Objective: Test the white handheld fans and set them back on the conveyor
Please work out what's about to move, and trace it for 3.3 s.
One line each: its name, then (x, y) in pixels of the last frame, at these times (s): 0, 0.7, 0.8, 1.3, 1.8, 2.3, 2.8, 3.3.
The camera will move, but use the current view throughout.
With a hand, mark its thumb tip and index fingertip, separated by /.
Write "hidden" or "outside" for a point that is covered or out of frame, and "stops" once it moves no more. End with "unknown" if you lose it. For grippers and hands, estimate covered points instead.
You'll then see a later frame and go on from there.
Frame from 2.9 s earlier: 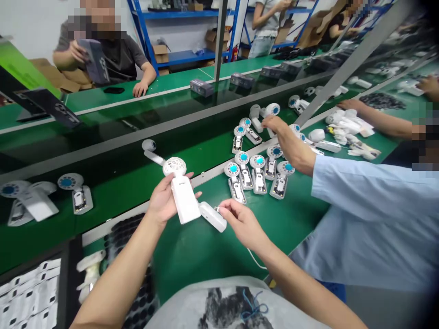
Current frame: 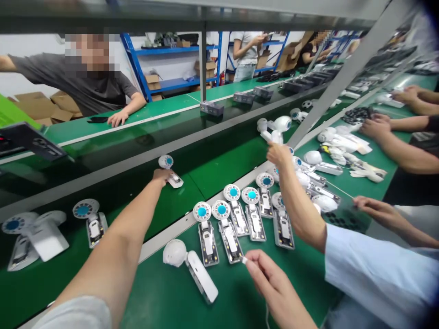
white handheld fan: hidden outside outside outside (172, 280) (167, 267) stops
white handheld fan: (92, 222) (92, 222) (92, 222) (92, 222) (92, 222) (131, 205) (133, 328) outside
white charging cable: (266, 309) outside outside outside outside outside outside outside
right hand: (246, 260)/(245, 271) outside outside outside (183, 327)/outside (188, 303)/(192, 318) (198, 312)/(198, 326) outside

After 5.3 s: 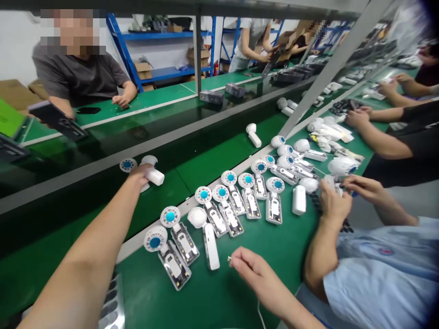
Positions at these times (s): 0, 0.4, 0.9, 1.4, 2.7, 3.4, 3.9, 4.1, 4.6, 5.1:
white handheld fan: (152, 171) (151, 226) outside outside outside (146, 271) stops
white handheld fan: (130, 169) (130, 169) (130, 169) (130, 169) (130, 169) (130, 169) (188, 148) (188, 162) (207, 299) outside
white charging cable: (260, 311) outside outside outside outside (233, 278) (244, 249) (248, 237) (221, 275) (229, 301)
left hand: (152, 163)/(150, 161) (143, 212)/(149, 212) outside/(205, 325) (157, 267)/(179, 281) (147, 328)/outside (143, 215)/(131, 221) (193, 149)/(186, 148) (192, 156)/(192, 160) (212, 243)/(212, 227) (231, 277)/(222, 251)
right hand: (231, 256)/(235, 270) (213, 276)/(216, 288) outside outside outside (234, 279)/(240, 295) (265, 178)/(259, 178) (249, 227)/(244, 231) (223, 277)/(223, 287) (230, 310)/(235, 327)

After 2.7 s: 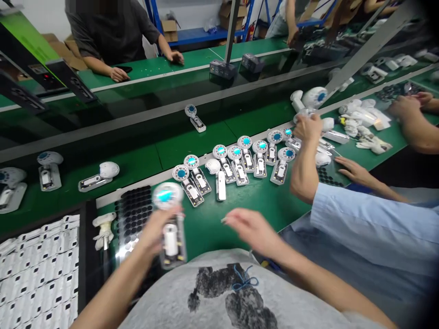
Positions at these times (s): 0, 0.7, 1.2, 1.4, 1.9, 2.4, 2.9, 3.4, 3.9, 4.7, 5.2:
white handheld fan: (170, 224) (176, 184) stops
white handheld fan: (195, 118) (195, 118) (208, 116) (207, 126) (214, 176) (220, 194) (238, 196) (268, 196) (262, 195) stops
white handheld fan: (100, 176) (100, 176) (100, 176) (100, 176) (100, 176) (100, 176) (100, 176) (100, 176) (168, 146) (203, 174) (222, 196)
white charging cable: (225, 220) (236, 201) (248, 184) (253, 177) (231, 183) (233, 200) (254, 212) (265, 206) (259, 197) (244, 237) (249, 246)
left hand: (179, 205)/(177, 210) (173, 153)/(163, 157) (215, 114)/(208, 113) (215, 116)/(214, 120) (229, 161)/(227, 160) (237, 186)/(232, 177) (247, 188)/(242, 183) (276, 198)/(271, 193) (169, 158)/(165, 147) (214, 166)/(214, 167) (229, 184)/(227, 175)
right hand: (227, 217)/(227, 225) (237, 200)/(239, 211) (278, 138)/(273, 140) (255, 170)/(251, 174) (232, 183)/(231, 190) (233, 203)/(235, 212) (260, 210)/(262, 219) (264, 207)/(260, 212) (260, 197)/(257, 202) (214, 193)/(214, 200) (219, 204)/(224, 214)

